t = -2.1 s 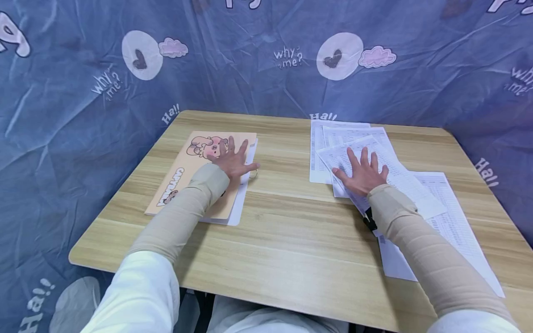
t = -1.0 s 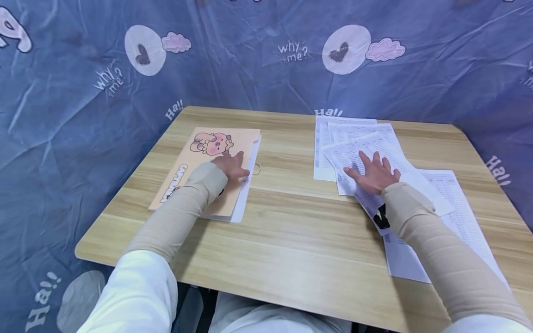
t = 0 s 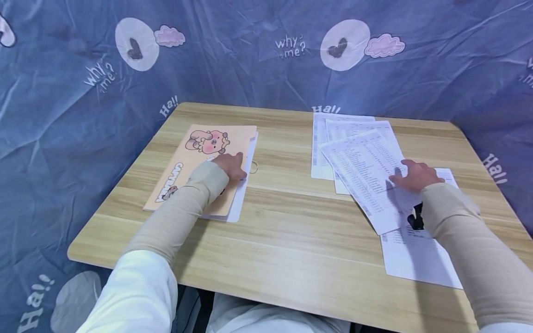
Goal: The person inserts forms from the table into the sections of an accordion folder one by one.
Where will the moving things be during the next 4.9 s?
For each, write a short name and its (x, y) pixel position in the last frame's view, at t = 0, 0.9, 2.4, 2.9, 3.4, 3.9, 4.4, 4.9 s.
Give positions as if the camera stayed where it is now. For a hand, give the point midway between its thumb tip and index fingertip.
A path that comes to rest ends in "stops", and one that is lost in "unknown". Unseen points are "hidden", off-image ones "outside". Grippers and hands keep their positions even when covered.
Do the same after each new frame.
peach cartoon accordion folder: (202, 170) (204, 170) (205, 170) (204, 171) (205, 169) (209, 167) (214, 165) (215, 163)
white printed form: (377, 176) (376, 176) (373, 175) (372, 175) (370, 173) (365, 173) (355, 173) (354, 173)
left hand: (246, 165) (248, 159) (248, 166) (248, 165) (244, 157) (239, 145) (231, 133) (222, 122)
right hand: (406, 169) (412, 173) (413, 175) (414, 175) (420, 164) (408, 167) (395, 175) (394, 174)

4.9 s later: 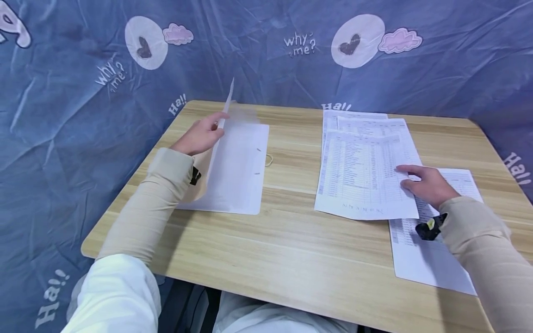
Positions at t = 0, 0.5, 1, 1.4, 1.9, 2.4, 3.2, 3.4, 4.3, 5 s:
white printed form: (365, 173) (367, 169) (364, 158) (354, 157) (345, 158) (335, 157) (319, 156) (316, 156) (308, 158) (303, 158)
left hand: (230, 121) (223, 115) stops
right hand: (407, 175) (411, 168) (409, 160) (399, 159) (388, 159) (378, 156) (362, 155) (357, 154) (347, 156) (341, 156)

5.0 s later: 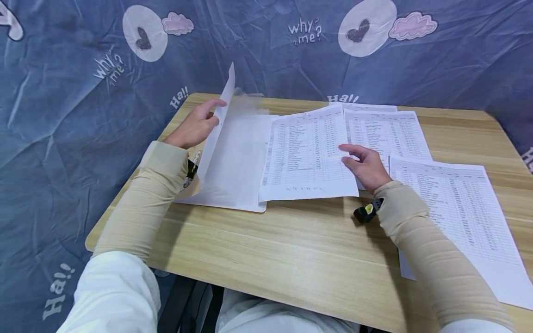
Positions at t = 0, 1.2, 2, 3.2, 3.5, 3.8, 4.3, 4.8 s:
white printed form: (307, 154) (305, 151) (303, 149) (297, 149) (295, 148) (293, 147) (285, 150) (283, 153)
right hand: (348, 151) (345, 151) (344, 150) (336, 149) (334, 150) (332, 149) (324, 149) (321, 151)

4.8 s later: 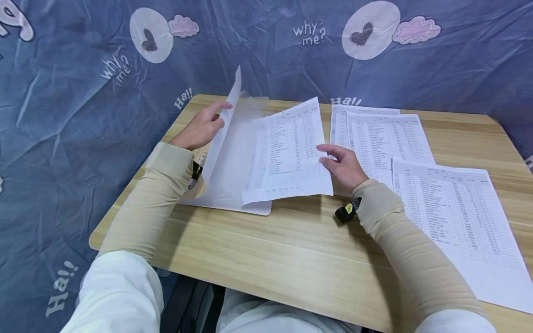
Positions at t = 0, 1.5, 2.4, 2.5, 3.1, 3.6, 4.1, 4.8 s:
white printed form: (286, 154) (281, 153) (270, 152) (267, 152) (256, 154) (249, 157) (244, 157) (239, 157)
right hand: (324, 152) (320, 151) (306, 153) (304, 153) (292, 154) (286, 155) (277, 156) (269, 157)

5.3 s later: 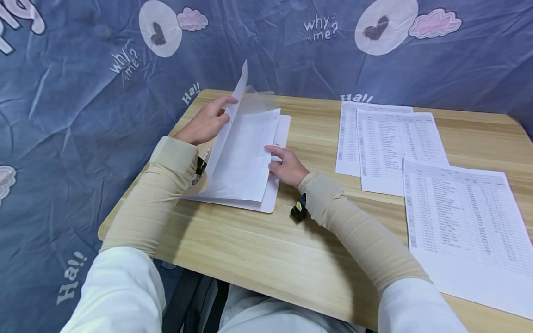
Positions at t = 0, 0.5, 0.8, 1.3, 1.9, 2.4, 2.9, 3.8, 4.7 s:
left hand: (237, 105) (237, 105) (237, 106) (238, 107) (239, 108) (241, 110) (243, 111) stops
right hand: (272, 156) (268, 156) (266, 157) (270, 158) (288, 155) (316, 152) (341, 155) (390, 165) (427, 184)

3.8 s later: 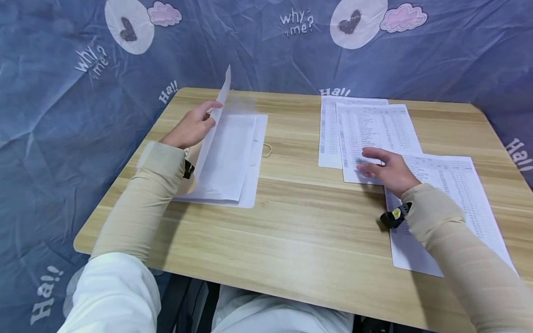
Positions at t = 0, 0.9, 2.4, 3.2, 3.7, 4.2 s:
right hand: (368, 157) (403, 173) (491, 204) (528, 224) (516, 220) unknown

